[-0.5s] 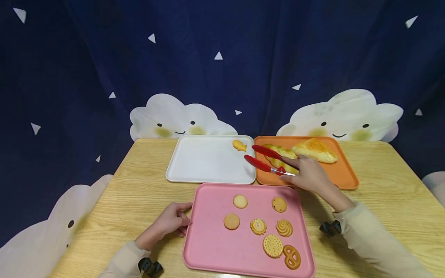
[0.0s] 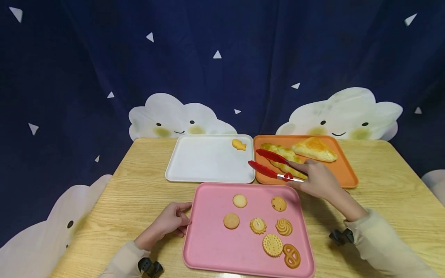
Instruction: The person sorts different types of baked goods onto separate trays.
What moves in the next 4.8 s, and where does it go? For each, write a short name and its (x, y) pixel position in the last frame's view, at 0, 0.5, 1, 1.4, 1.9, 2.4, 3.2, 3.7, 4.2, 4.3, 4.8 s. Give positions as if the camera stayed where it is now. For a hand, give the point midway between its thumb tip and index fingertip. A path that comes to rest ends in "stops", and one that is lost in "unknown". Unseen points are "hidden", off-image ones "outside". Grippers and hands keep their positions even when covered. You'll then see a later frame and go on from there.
red kitchen tongs: (286, 170) (294, 177) (305, 188) (316, 197) (321, 206) (325, 212) (323, 216) (320, 215) (319, 213) (319, 212) (310, 202)
chocolate chip cookie: (278, 204) (278, 204) (278, 204) (278, 204) (278, 204) (278, 204) (278, 204) (278, 204) (277, 201) (276, 200) (270, 191)
right hand: (290, 173) (295, 180) (307, 191) (316, 201) (322, 209) (324, 216) (321, 220) (319, 219) (318, 217) (318, 217) (310, 206)

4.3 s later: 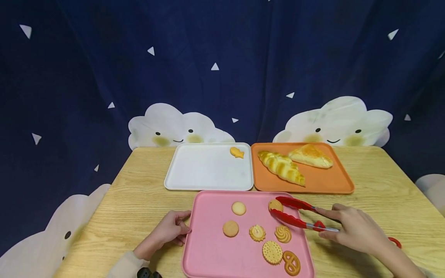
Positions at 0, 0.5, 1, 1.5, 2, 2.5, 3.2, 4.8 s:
red kitchen tongs: (318, 217) (308, 207) (297, 198) (288, 186) (277, 176) (270, 170) (265, 169) (280, 189)
chocolate chip cookie: (275, 206) (269, 197) (261, 188) (254, 178) (247, 168) (242, 163) stops
right hand: (316, 222) (308, 211) (298, 201) (290, 188) (280, 179) (273, 172) (267, 170) (282, 192)

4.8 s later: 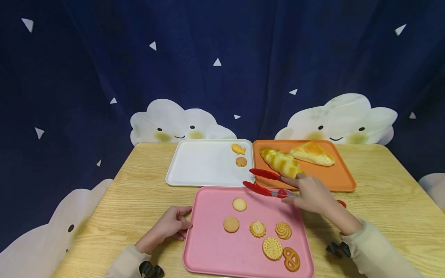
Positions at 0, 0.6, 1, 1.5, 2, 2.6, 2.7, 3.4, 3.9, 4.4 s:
red kitchen tongs: (281, 186) (286, 200) (282, 208) (276, 208) (275, 207) (275, 194) (275, 192) (270, 178) (273, 181) (278, 191)
pale round cookie: (239, 205) (239, 205) (239, 205) (239, 205) (239, 201) (240, 190) (241, 187) (240, 174) stops
right hand: (283, 190) (288, 203) (283, 212) (276, 213) (275, 209) (276, 198) (276, 195) (272, 181) (275, 183) (279, 195)

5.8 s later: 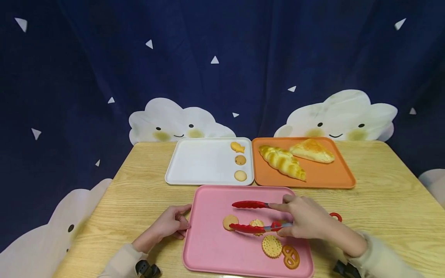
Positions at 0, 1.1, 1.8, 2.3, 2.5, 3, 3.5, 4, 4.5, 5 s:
red kitchen tongs: (274, 217) (266, 220) (263, 207) (259, 192) (256, 186) (250, 176) (247, 173) (250, 175) (260, 183) (275, 190)
tan round cookie: (230, 222) (230, 221) (229, 207) (227, 191) (225, 185) (222, 174) stops
right hand: (274, 221) (266, 224) (264, 210) (261, 195) (258, 189) (252, 180) (250, 176) (253, 178) (261, 186) (276, 194)

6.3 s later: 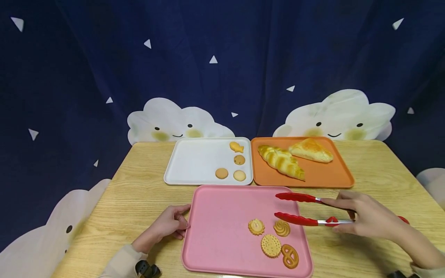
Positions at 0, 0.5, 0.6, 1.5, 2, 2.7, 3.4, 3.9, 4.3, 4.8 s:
red kitchen tongs: (328, 212) (332, 222) (332, 222) (329, 220) (315, 209) (287, 185) (270, 167) (256, 160) (249, 160) (253, 161)
swirled butter cookie: (282, 228) (282, 228) (282, 228) (283, 220) (273, 209) (252, 185) (241, 165) (229, 159) (225, 159) (225, 160)
right hand: (326, 216) (332, 226) (331, 227) (327, 225) (314, 214) (290, 190) (273, 170) (258, 163) (251, 162) (255, 162)

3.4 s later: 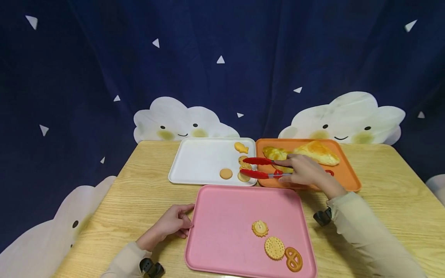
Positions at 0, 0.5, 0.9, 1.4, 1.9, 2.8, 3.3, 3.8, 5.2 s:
red kitchen tongs: (275, 168) (260, 161) (254, 161) (257, 162) (268, 170) (290, 191) (296, 213) (296, 209) (299, 208)
swirled butter cookie: (245, 166) (233, 159) (230, 159) stops
flower-shaped cookie: (260, 228) (260, 228) (260, 228) (260, 228) (260, 228) (260, 228) (260, 228) (261, 223) (259, 209)
right hand: (278, 172) (263, 164) (256, 163) (260, 163) (270, 173) (292, 195) (297, 216) (297, 213) (301, 211)

